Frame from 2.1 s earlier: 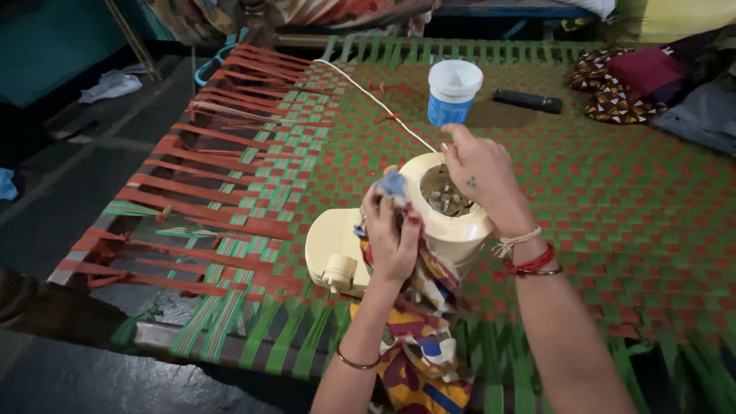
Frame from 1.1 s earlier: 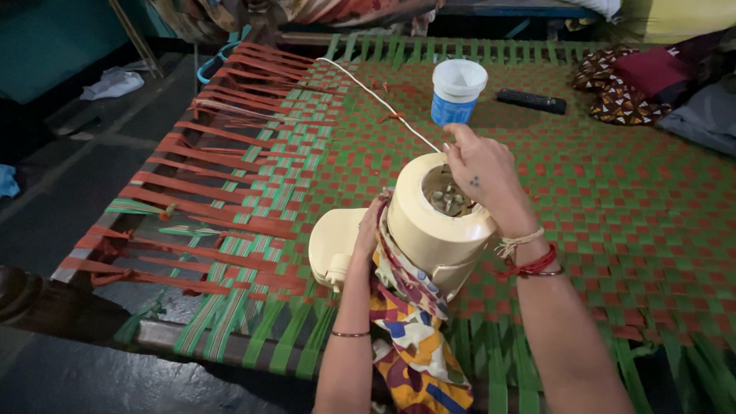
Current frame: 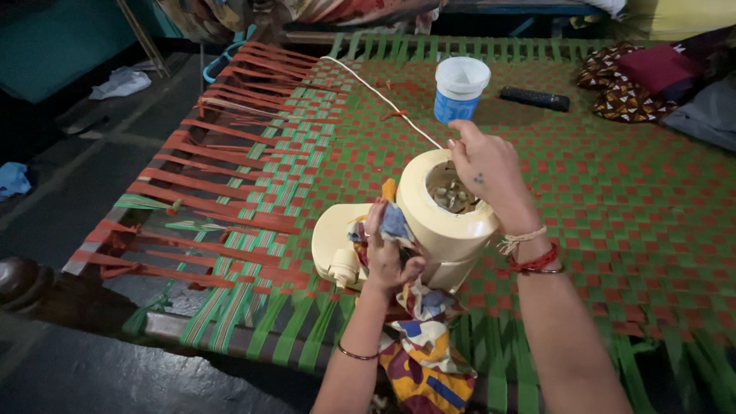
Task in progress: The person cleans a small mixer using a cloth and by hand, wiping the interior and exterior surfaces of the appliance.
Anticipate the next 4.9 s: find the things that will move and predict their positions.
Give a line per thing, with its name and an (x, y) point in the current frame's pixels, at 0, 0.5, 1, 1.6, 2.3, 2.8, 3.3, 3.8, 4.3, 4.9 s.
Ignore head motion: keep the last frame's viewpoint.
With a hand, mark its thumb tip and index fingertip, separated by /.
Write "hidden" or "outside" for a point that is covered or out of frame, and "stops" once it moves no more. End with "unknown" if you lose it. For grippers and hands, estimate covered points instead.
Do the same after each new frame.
multicolored patterned cloth: (419, 322) (418, 318) (412, 296) (421, 314) (410, 300) (411, 289) (409, 318) (418, 322) (430, 317) (428, 294)
left hand: (422, 261)/(405, 231) (443, 254)/(425, 218) (412, 182)/(414, 163) (462, 239)/(448, 208) (428, 197)/(422, 167) (432, 152)/(437, 155) (394, 189)/(407, 184) (380, 226)/(384, 211) (443, 253)/(417, 211) (431, 185)/(431, 174)
right hand: (452, 142)/(453, 125) (451, 144)/(452, 127) (450, 141)/(451, 126) (451, 141)/(451, 125) (453, 142)/(451, 125) (457, 139)/(456, 122) (455, 142)/(453, 127) (455, 143)/(455, 127) (460, 142)/(460, 127) (487, 145)/(485, 129)

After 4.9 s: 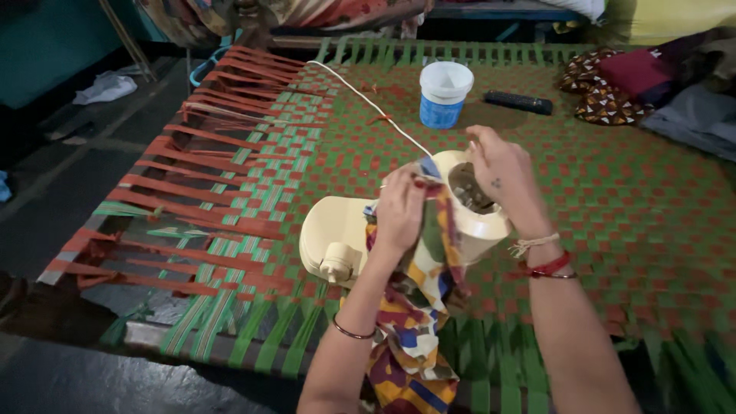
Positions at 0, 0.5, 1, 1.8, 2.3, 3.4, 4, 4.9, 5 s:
multicolored patterned cloth: (416, 293) (397, 319) (387, 306) (388, 311) (420, 276) (454, 308) (442, 327) (432, 288) (439, 287)
left hand: (418, 185)/(418, 174) (368, 204)/(365, 202) (338, 200)/(334, 193) (317, 211)/(319, 202) (416, 154)/(420, 115) (401, 163)/(374, 127) (381, 148)/(386, 132) (383, 168)/(349, 135) (397, 173)/(360, 139)
right hand: (471, 145)/(470, 129) (431, 147)/(430, 132) (436, 147)/(434, 134) (433, 141)/(431, 130) (462, 159)/(473, 125) (435, 152)/(429, 143) (448, 220)/(459, 187) (401, 176)/(400, 165) (413, 165)/(410, 154)

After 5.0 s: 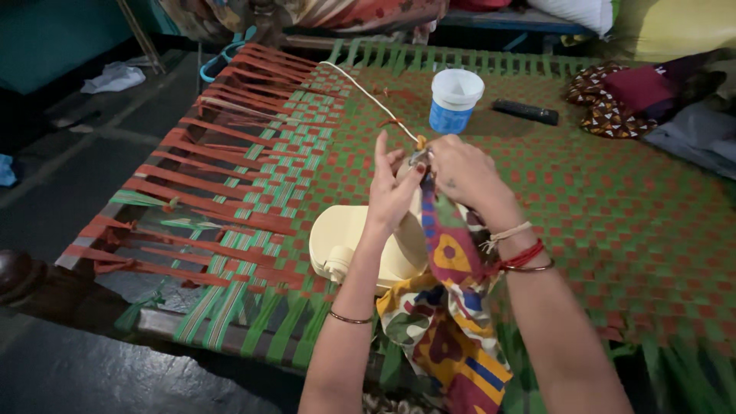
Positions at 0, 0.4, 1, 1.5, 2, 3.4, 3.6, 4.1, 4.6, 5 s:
multicolored patterned cloth: (454, 287) (460, 297) (457, 296) (462, 295) (438, 303) (432, 312) (435, 306) (432, 309) (446, 299) (409, 293)
left hand: (417, 172)/(381, 136) (418, 175)/(419, 155) (419, 178)/(419, 153) (415, 176)/(417, 153) (406, 171)/(405, 150) (345, 212)/(374, 184) (372, 214)/(348, 189) (380, 222)/(365, 196) (431, 195)/(417, 164) (387, 175)/(373, 161)
right hand: (435, 165)/(432, 153) (459, 168)/(459, 159) (475, 177)/(482, 155) (480, 184)/(489, 162) (422, 203)/(425, 171) (370, 209)/(363, 184) (367, 203)/(361, 189) (408, 149)/(404, 137) (415, 137)/(425, 143) (416, 136)/(425, 140)

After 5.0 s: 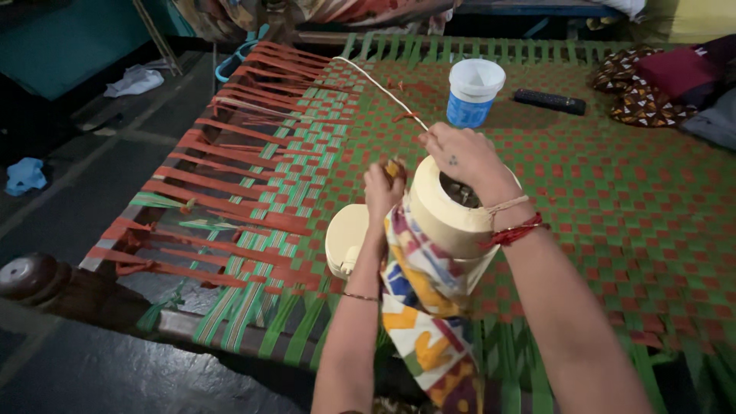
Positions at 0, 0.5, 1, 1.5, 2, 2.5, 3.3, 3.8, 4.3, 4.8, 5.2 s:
multicolored patterned cloth: (423, 297) (427, 313) (429, 311) (434, 319) (433, 322) (435, 322) (438, 324) (437, 324) (440, 323) (442, 329) (438, 329)
left hand: (399, 176)/(384, 163) (396, 203)/(384, 197) (389, 211)/(384, 200) (388, 210)/(386, 193) (399, 211)/(394, 189) (400, 211)/(396, 190) (418, 234)/(403, 204) (398, 210)/(397, 191) (423, 236)/(402, 200) (448, 263)/(442, 237) (415, 230)/(403, 199)

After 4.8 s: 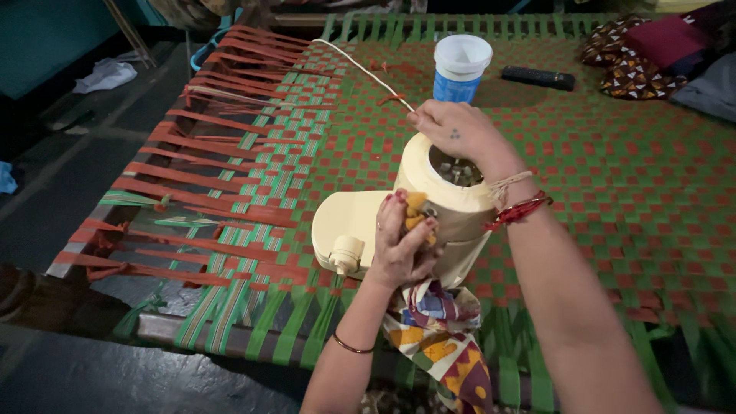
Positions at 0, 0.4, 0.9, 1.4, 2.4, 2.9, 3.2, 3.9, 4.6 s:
multicolored patterned cloth: (435, 316) (431, 317) (425, 311) (429, 311) (432, 313) (428, 298) (432, 311) (427, 288) (433, 291)
left hand: (439, 248)/(431, 222) (403, 217)/(389, 184) (383, 198)/(381, 176) (405, 216)/(382, 178) (408, 218)/(395, 185) (424, 182)/(412, 154) (451, 238)/(446, 211) (402, 146)/(406, 139) (449, 183)/(446, 174)
right hand: (411, 118)/(423, 122) (413, 119)/(422, 123) (412, 120)/(421, 122) (412, 119)/(422, 122) (415, 120)/(423, 123) (419, 123)/(421, 119) (415, 116)/(423, 115) (426, 114)/(426, 108) (430, 110)/(431, 106)

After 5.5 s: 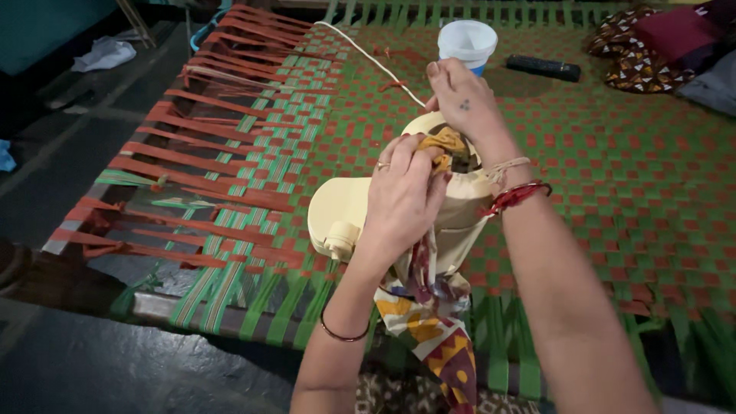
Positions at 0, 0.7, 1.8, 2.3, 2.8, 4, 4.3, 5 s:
multicolored patterned cloth: (425, 293) (423, 274) (432, 293) (426, 285) (433, 284) (423, 294) stops
left hand: (443, 175)/(434, 151) (398, 127)/(408, 121) (399, 172)/(395, 146) (384, 147)/(390, 137) (416, 168)/(417, 144) (384, 164)/(398, 171) (379, 165)/(389, 171) (404, 196)/(385, 162)
right hand: (432, 66)/(433, 76) (429, 68)/(438, 79) (431, 66)/(438, 81) (430, 72)/(437, 87) stops

